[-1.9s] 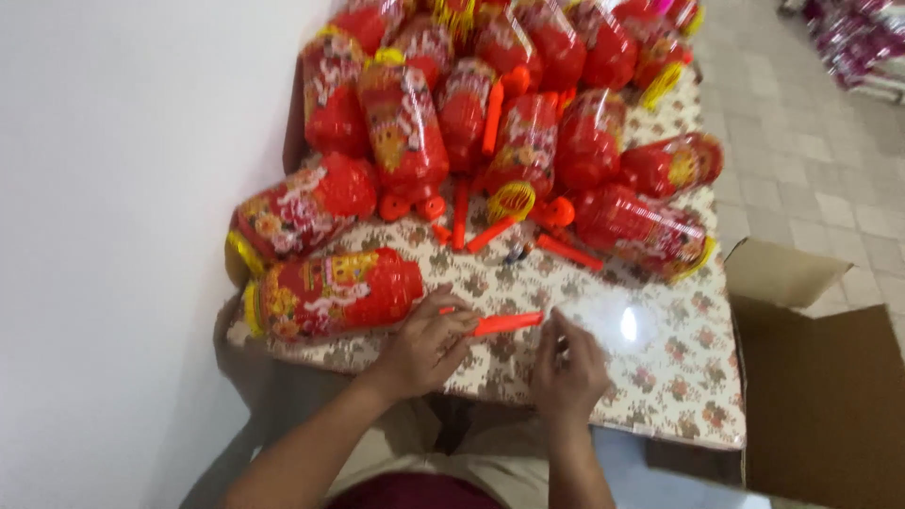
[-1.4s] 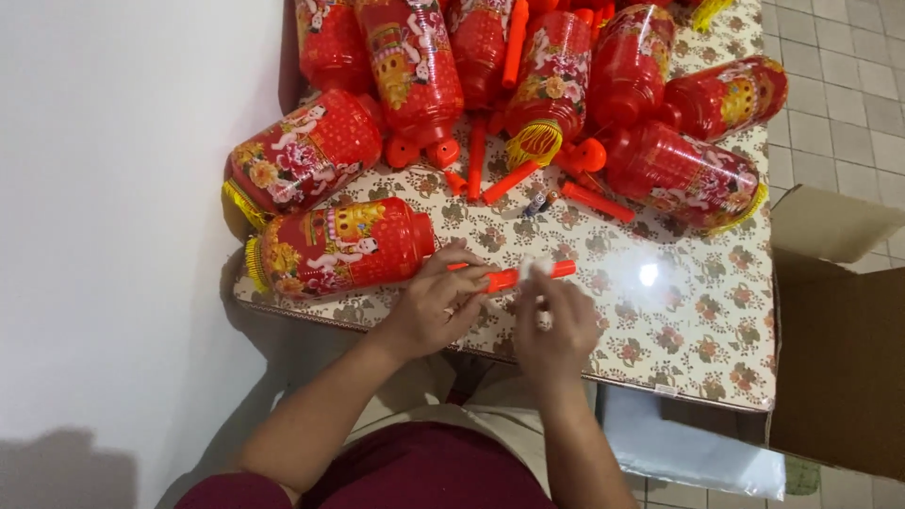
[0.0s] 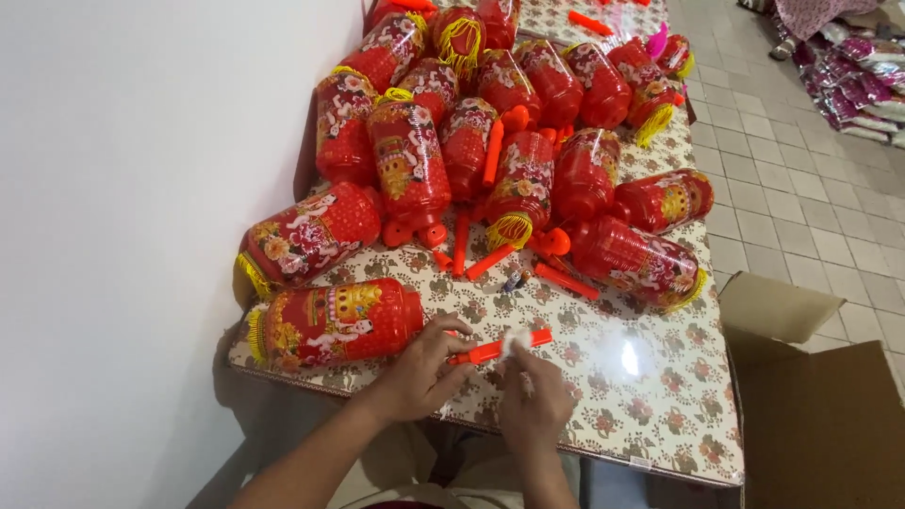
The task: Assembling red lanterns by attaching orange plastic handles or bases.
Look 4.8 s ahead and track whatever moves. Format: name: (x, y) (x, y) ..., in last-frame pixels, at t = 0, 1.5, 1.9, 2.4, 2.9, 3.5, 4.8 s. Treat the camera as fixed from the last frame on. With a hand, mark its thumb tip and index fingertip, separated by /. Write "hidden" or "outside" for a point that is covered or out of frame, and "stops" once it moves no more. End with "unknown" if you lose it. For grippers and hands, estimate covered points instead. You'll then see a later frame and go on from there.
orange plastic stick handle: (502, 346) (496, 352) (489, 360) (488, 359) (488, 359) (475, 359) (480, 365)
small white wipe: (516, 339) (497, 352) (505, 358) (502, 358) (504, 359) (488, 356) (491, 361)
left hand: (470, 366)/(473, 353) (471, 367)/(476, 359) (474, 374)/(485, 363) (469, 370)/(488, 365) (471, 370)/(479, 346) (473, 373)/(474, 344) (470, 371)/(486, 349)
right hand: (509, 359)/(515, 348) (489, 365)/(496, 343) (504, 374)/(503, 347) (501, 372)/(500, 344) (505, 371)/(499, 343) (492, 367)/(484, 341) (494, 377)/(489, 353)

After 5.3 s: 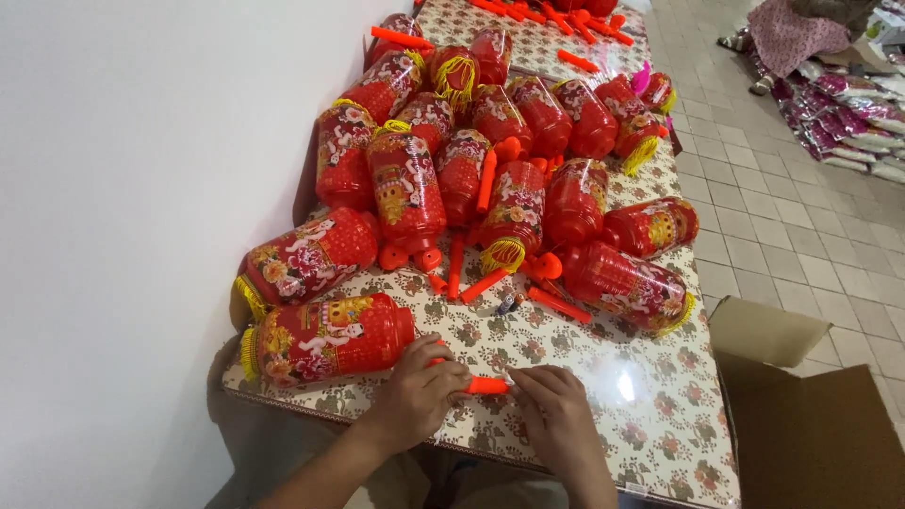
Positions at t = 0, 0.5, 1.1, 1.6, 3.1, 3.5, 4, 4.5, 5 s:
small white wipe: (511, 380) (483, 379) (514, 376) (476, 372) (482, 378) (495, 366) (511, 378) (482, 375) (481, 379)
right hand: (512, 392)/(506, 371) (490, 391)/(484, 371) (512, 390)/(511, 371) (477, 394)/(475, 368) (481, 396)/(480, 377) (486, 393)/(486, 378) (516, 390)/(517, 376) (481, 392)/(481, 374) (480, 395)/(479, 377)

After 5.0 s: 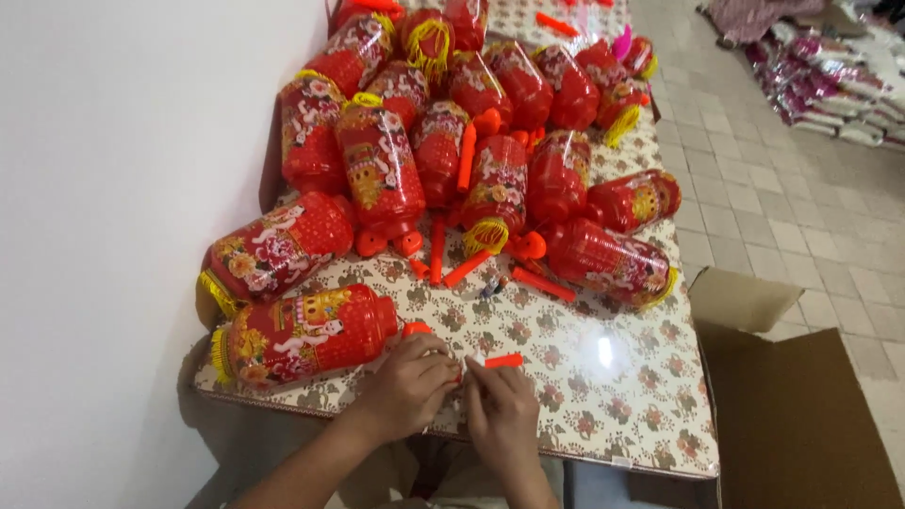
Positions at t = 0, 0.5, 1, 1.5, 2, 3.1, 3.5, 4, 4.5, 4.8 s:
red lantern with yellow tassel: (307, 335) (307, 335) (307, 335) (307, 335) (307, 335) (307, 335) (307, 335) (325, 341) (337, 330) (342, 328)
orange plastic stick handle: (486, 365) (477, 367) (475, 367) (486, 358) (471, 376) (461, 360) (484, 346) (513, 330) (522, 332) (525, 338)
small white wipe: (470, 362) (516, 354) (506, 354) (463, 362) (484, 372) (479, 358) (504, 352) (533, 342) (542, 341) (545, 347)
left hand: (456, 379)/(459, 371) (457, 380)/(460, 371) (454, 381)/(462, 367) (458, 375)/(455, 370) (453, 377)/(455, 371) (455, 364)/(458, 352) (455, 380)/(459, 363) (386, 390)/(392, 312) (370, 370)/(400, 285) (456, 390)/(461, 365)
right hand: (468, 379)/(467, 360) (517, 360)/(514, 346) (508, 362)/(505, 347) (466, 374)/(463, 356) (481, 374)/(481, 366) (477, 373)/(474, 345) (495, 362)/(499, 335) (520, 346)/(527, 329) (534, 345)/(539, 319) (534, 349)/(540, 328)

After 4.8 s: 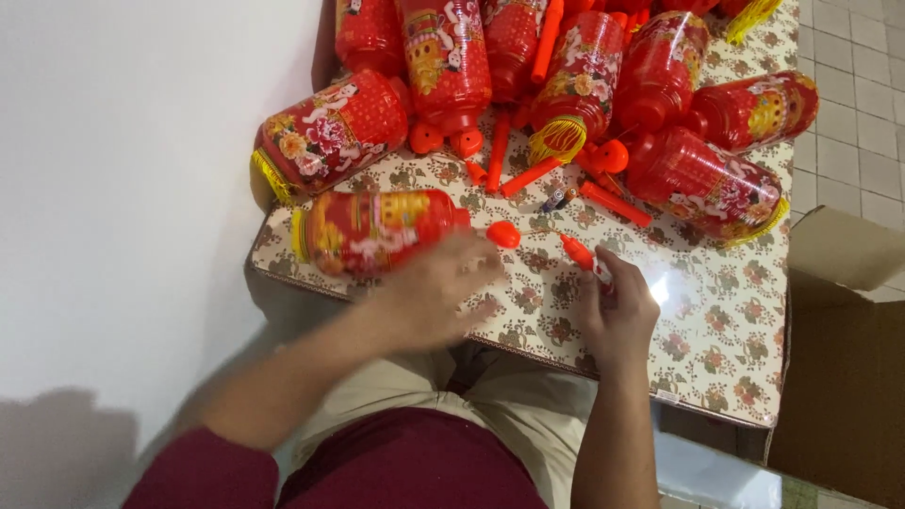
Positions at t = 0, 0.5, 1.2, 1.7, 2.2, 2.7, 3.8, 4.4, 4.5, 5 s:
orange plastic stick handle: (581, 256) (583, 273) (565, 279) (596, 276) stops
small white wipe: (601, 270) (606, 286) (587, 284) (598, 259) (505, 242) (502, 238) (493, 250) stops
left hand: (497, 299)/(506, 275) (496, 270)/(478, 246) (480, 238)/(493, 233) (486, 245)/(501, 230) (495, 247)/(512, 230) (506, 263)/(516, 244) (493, 264)/(514, 249) (490, 262)/(506, 240) (491, 261)/(509, 245) (491, 265)/(506, 250)
right hand: (587, 270)/(598, 249) (588, 285)/(598, 265) (594, 300)/(581, 271) (611, 277)/(606, 246) (504, 268)/(500, 254) (516, 256)/(501, 251) (497, 271)/(494, 259) (496, 269)/(499, 256) (498, 270)/(500, 256) (494, 268)/(494, 262)

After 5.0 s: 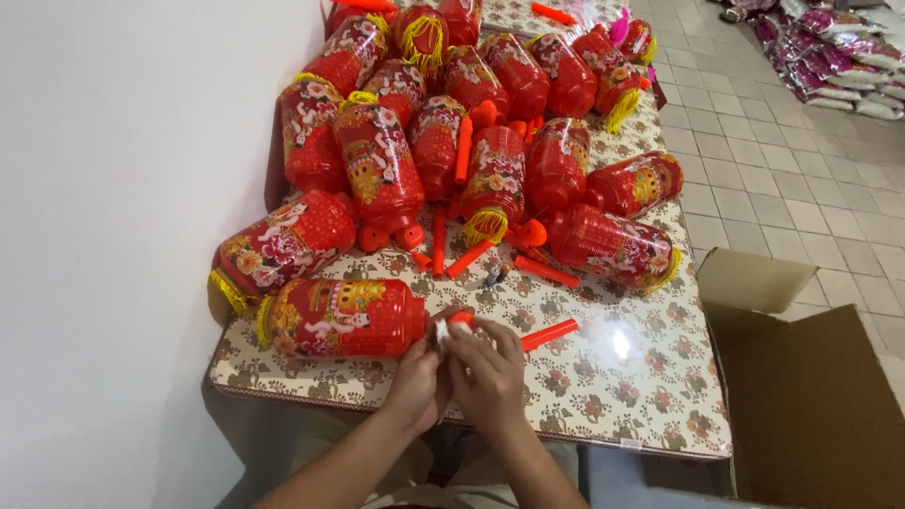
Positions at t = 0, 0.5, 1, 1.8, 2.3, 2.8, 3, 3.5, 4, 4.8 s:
round orange lantern cap: (460, 322) (461, 319) (459, 320) (458, 316) (458, 321) (456, 343) (452, 346) (452, 333) (453, 320) (443, 321)
small white wipe: (443, 331) (453, 326) (449, 325) (453, 324) (453, 333) (455, 332) (449, 336) (454, 316) (445, 332) (456, 330)
left hand: (446, 342)/(458, 326) (446, 338)/(454, 321) (445, 338)/(452, 320) (444, 336)/(455, 320) (447, 337)/(456, 319) (447, 330)/(463, 314) (445, 332)/(469, 315) (446, 326)/(470, 314) (430, 322)/(461, 308) (443, 333)/(450, 310)

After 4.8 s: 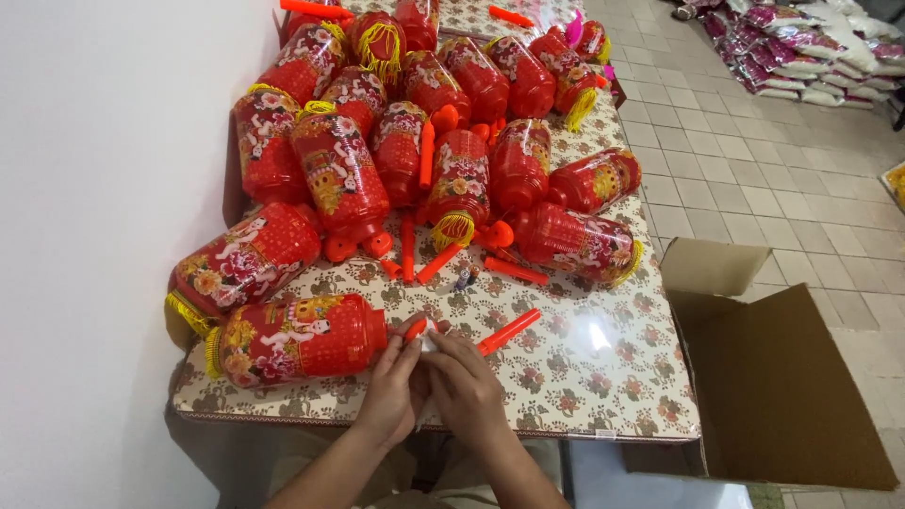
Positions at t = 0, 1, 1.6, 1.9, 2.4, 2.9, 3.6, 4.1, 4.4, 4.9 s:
round orange lantern cap: (416, 329) (419, 332) (419, 334) (429, 337) hidden hidden (434, 321) (439, 324) (437, 325) (423, 323)
left hand: (416, 341)/(422, 317) (421, 343)/(425, 316) (418, 342)/(429, 324) (416, 334)/(458, 336) (416, 333)/(455, 328) (419, 343)/(436, 322) (407, 342)/(424, 326) (417, 342)/(424, 325) (421, 341)/(431, 316) (415, 341)/(433, 324)
right hand: (425, 362)/(423, 351) (430, 359)/(428, 342) (437, 352)/(431, 339) (422, 360)/(420, 349) (416, 359)/(422, 338) (430, 351)/(439, 327) (432, 349)/(434, 338) (429, 347)/(429, 335) (427, 348)/(432, 341) (418, 349)/(423, 329)

